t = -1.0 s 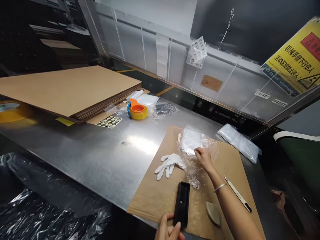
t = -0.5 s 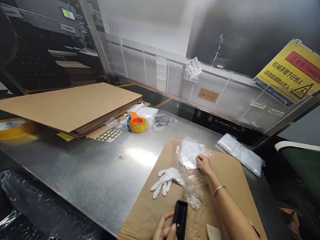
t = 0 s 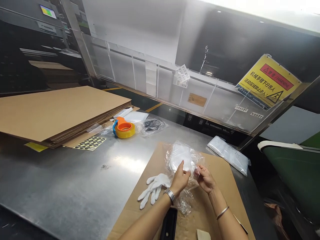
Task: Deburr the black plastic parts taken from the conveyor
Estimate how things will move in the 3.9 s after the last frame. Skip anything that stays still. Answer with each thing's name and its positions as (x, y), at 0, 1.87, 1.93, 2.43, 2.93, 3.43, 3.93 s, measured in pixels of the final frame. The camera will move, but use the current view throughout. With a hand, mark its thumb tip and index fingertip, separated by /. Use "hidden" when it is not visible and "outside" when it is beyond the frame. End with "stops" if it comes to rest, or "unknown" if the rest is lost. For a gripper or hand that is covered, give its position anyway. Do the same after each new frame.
black rectangular plastic housing: (169, 225) hidden hidden outside outside outside outside
small clear plastic bag: (192, 171) hidden hidden (149, 224) (157, 227) outside outside
right hand: (197, 166)/(195, 171) outside outside outside outside outside/(167, 231) outside

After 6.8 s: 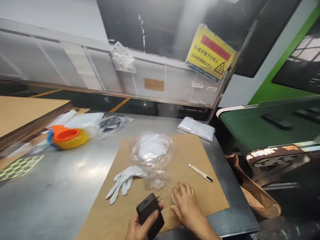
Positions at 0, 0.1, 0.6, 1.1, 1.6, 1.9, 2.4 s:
black rectangular plastic housing: (150, 215) (149, 223) outside outside outside outside outside
beige wedge-shaped deburring pad: (174, 199) (176, 199) outside outside outside outside outside
left hand: (159, 208)/(157, 199) (158, 222)/(158, 213) outside outside/(156, 211) (143, 235)/(159, 218) outside/(160, 226) (145, 230)/(158, 234)
right hand: (173, 203)/(171, 190) (178, 203)/(172, 195) outside outside outside outside outside

